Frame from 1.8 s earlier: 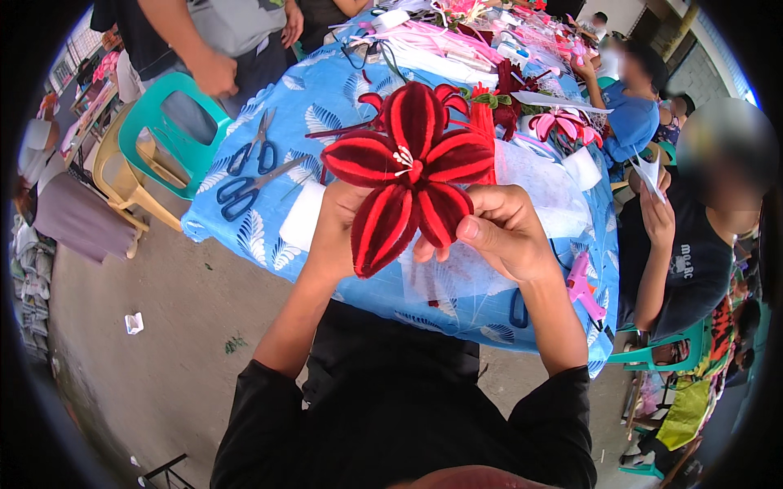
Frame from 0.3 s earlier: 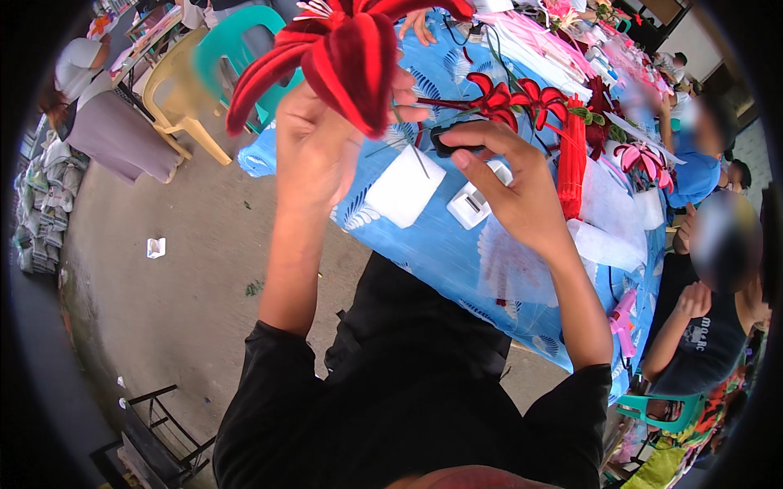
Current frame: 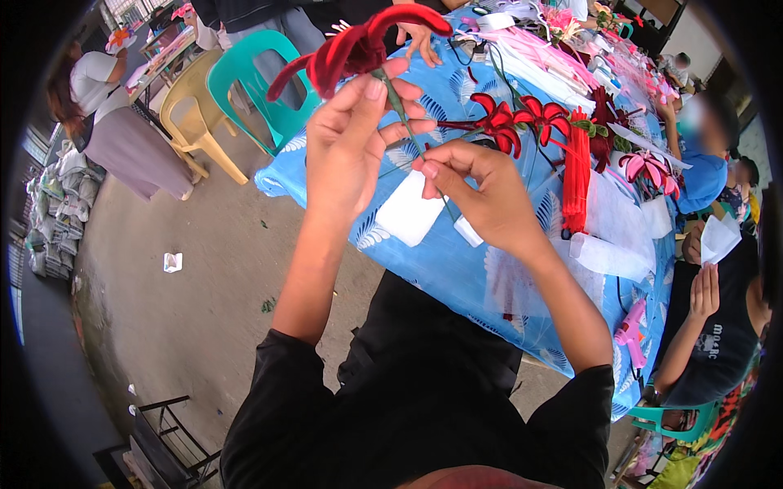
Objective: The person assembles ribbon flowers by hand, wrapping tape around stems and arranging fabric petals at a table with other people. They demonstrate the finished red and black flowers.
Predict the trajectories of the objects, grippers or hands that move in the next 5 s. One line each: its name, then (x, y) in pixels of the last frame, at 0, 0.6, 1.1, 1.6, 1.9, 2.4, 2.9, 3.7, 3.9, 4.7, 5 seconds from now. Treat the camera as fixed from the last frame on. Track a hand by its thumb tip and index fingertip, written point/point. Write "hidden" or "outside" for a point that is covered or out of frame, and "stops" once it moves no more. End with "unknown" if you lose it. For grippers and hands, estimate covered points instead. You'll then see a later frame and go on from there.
red flower with dark-striped petals: (358, 46) (386, 53) (395, 92) (392, 91) (418, 80) (418, 103) (390, 97) (351, 98) (370, 113) (397, 164) (372, 174)
left hand: (377, 85)/(403, 69) (412, 97)/(414, 95) (399, 135)/(395, 109) (390, 134)/(386, 108) (406, 140)/(399, 103) (393, 146)/(398, 113) (380, 141)/(378, 114) (388, 138)/(388, 117) (395, 163)/(379, 120) (396, 194)/(394, 163) (389, 203)/(385, 170)
right hand: (428, 172)/(421, 169) (434, 178)/(432, 187) (427, 186)/(424, 192) (419, 184)/(413, 183) (428, 170)/(421, 158) (447, 215)/(420, 170) (431, 218)/(426, 167) (444, 224)/(438, 162) (429, 222)/(424, 168) (432, 233)/(436, 185) (432, 228)/(436, 182)

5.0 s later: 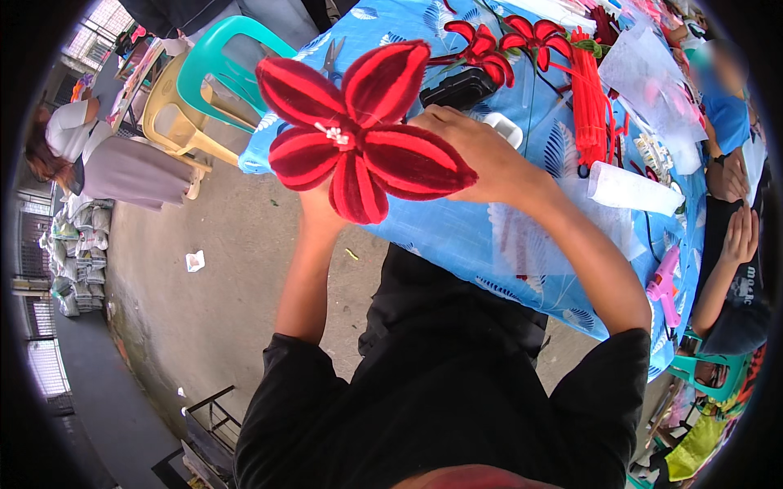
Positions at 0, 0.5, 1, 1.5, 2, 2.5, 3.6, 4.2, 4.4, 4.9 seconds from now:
red flower with dark-striped petals: (346, 134) (364, 117) (339, 115) (107, 74) (206, 71) (362, 74) (350, 34) (314, 57) (311, 50) (303, 65)
white foam block: hidden (402, 173) (429, 101) (395, 102) (409, 85) hidden (444, 56) (422, 58) (419, 52) (401, 66)
left hand: (372, 161)/(359, 127) (383, 153)/(369, 114) (373, 138)/(354, 99) (188, 30)/outside (296, 35)/(315, 7) (383, 117)/(368, 72) (377, 83)/(362, 46) (388, 67)/(368, 22) (398, 70)/(353, 15) (366, 72)/(340, 35)
right hand: (424, 181)/(420, 129) (419, 177)/(425, 114) (412, 146)/(431, 73) (409, 138)/(430, 74) (414, 135)/(436, 70) (413, 114)/(442, 50) (407, 100)/(448, 46) (412, 96)/(452, 38) (412, 89)/(461, 38) (390, 101)/(442, 45)

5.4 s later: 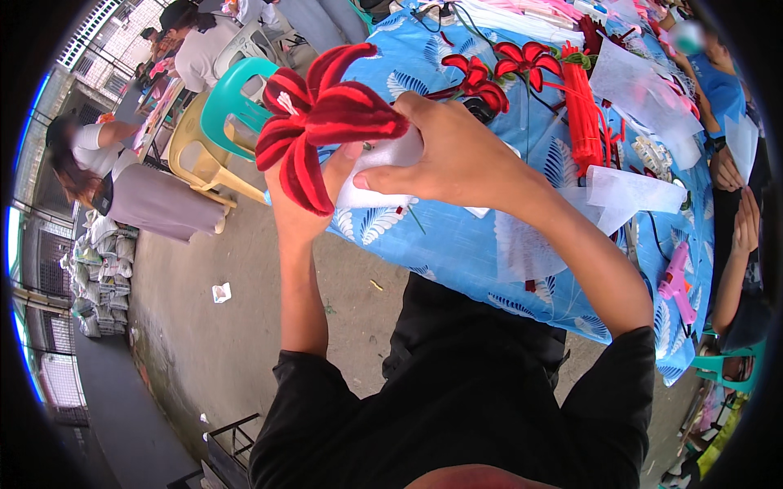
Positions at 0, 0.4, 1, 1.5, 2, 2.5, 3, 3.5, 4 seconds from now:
red flower with dark-striped petals: (308, 121) (323, 122) (362, 134) (366, 121) (323, 144) (285, 128) (258, 107) (242, 116) (258, 120)
red flower with dark-edged petals: (526, 61) (526, 61) (526, 61) (526, 61) (526, 61) (526, 61) (526, 61) (524, 62) (538, 42)
white foam block: (382, 169) (389, 180) (417, 206) (413, 189) (404, 157) (377, 120) (357, 110) (348, 138) (384, 159)
left hand: (350, 146)/(341, 124) (368, 144)/(367, 136) (379, 161)/(375, 150) (386, 176)/(385, 144) (368, 155)/(358, 137) (364, 143)/(336, 108) (333, 103)/(337, 91) (323, 134)/(330, 99) (344, 158)/(360, 78)
right hand: (374, 183)/(402, 126) (382, 199)/(406, 150) (409, 219)/(422, 175) (406, 211)/(423, 158) (386, 188)/(417, 133) (384, 159)/(414, 97) (425, 144)/(442, 76) (529, 113)/(532, 117) (536, 80)/(531, 77)

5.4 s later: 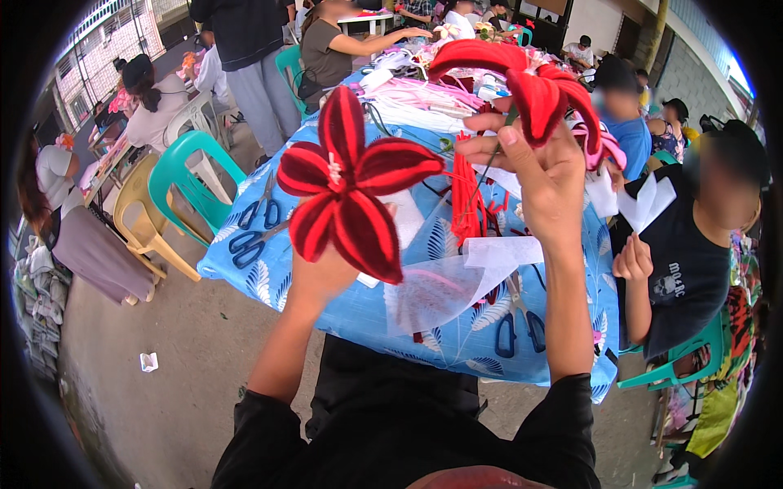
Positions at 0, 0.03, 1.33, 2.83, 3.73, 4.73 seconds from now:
red flower with dark-striped petals: (343, 183) (348, 187) (478, 213) (423, 206) (424, 199) (400, 150)
red flower with dark-edged petals: (529, 83) (532, 80) (535, 54) (379, 17) (349, 37) (322, 65)
white foam block: (403, 219) (407, 219) (398, 210) (361, 197) (365, 193) (344, 154)
left hand: (387, 220)/(374, 200) (387, 222)/(374, 201) (444, 230)/(369, 174) (413, 211)/(329, 173) (405, 206)/(343, 174) (388, 172)/(338, 127)
right hand: (514, 127)/(501, 99) (517, 123)/(505, 95) (475, 64)/(463, 54) (354, 91)/(337, 74) (347, 110)/(340, 92) (388, 69)/(374, 51)

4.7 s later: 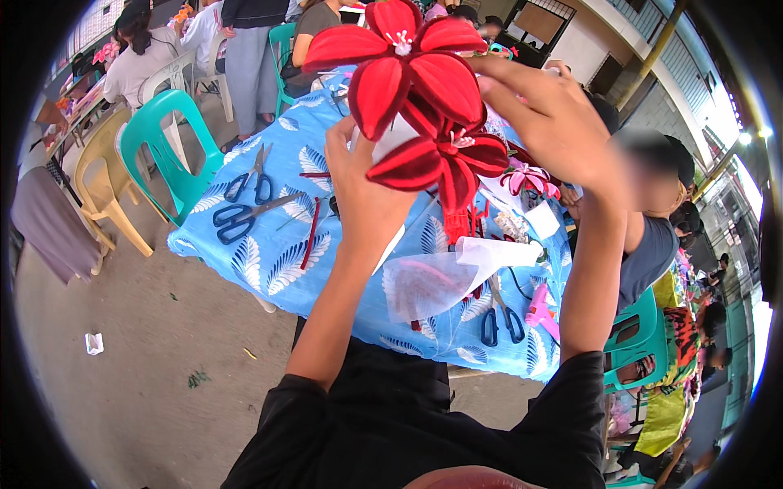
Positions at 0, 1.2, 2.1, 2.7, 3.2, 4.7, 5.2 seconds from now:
red flower with dark-striped petals: (448, 149) (479, 180) (483, 192) (487, 200) (484, 196) (447, 181) (452, 180)
red flower with dark-edged petals: (403, 53) (420, 89) (401, 122) (400, 133) (408, 121) (342, 131) (329, 138)
white foam block: (391, 141) (420, 170) (419, 208) (418, 218) (420, 213) (394, 207) (396, 213)
left hand: (427, 166)/(396, 114) (402, 171)/(395, 127) (409, 172)/(416, 150) (416, 185)/(417, 160) (417, 197)/(407, 153) (373, 189)/(355, 162) (368, 193)/(339, 162)
right hand: (492, 86)/(472, 63) (443, 216)/(455, 178) (449, 230)/(460, 190) (448, 233)/(461, 196) (434, 237)/(448, 198) (425, 206)/(429, 190) (434, 201)/(431, 189)

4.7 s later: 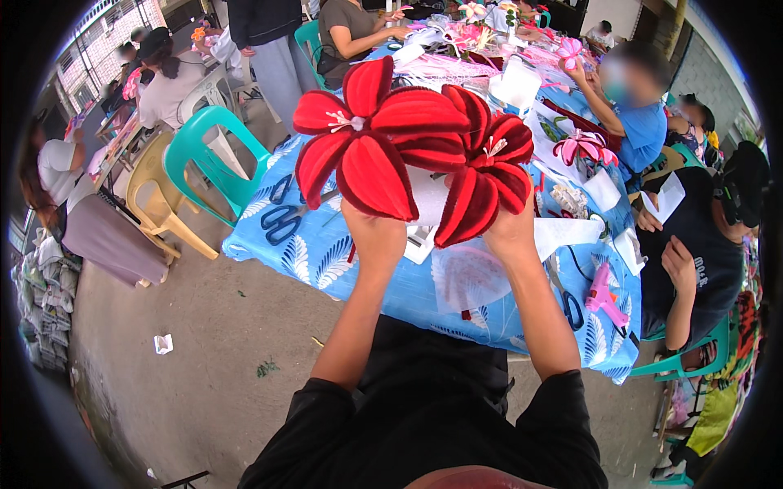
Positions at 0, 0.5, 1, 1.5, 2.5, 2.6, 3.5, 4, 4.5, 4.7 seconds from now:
red flower with dark-striped petals: (480, 160) (483, 159) (478, 148) (472, 150) (493, 135) (499, 131) (479, 131) (499, 157) (498, 165) (509, 146)
red flower with dark-edged petals: (358, 125) (349, 133) (340, 136) (342, 120) (379, 115) (379, 116) (391, 107) (408, 114) (411, 121) (398, 122)
white foam block: (426, 196) (429, 201) (424, 192) (417, 187) (433, 195) (434, 197) (434, 203) (437, 202) (438, 204) (445, 194)
left hand: (401, 178)/(379, 154) (400, 183)/(366, 155) (402, 177)/(385, 155) (391, 160)/(379, 142) (404, 163)/(389, 137) (403, 164)/(391, 139) (416, 163)/(405, 133) (417, 161)/(412, 145) (420, 164)/(411, 141) (412, 166)/(405, 146)
right hand: (458, 191)/(461, 172) (466, 185)/(461, 172) (463, 178)/(458, 162) (509, 156)/(515, 133) (496, 147)/(469, 104) (497, 145)/(471, 103) (468, 147)/(451, 122) (460, 156)/(464, 120) (464, 172)/(451, 127) (486, 152)/(476, 107)

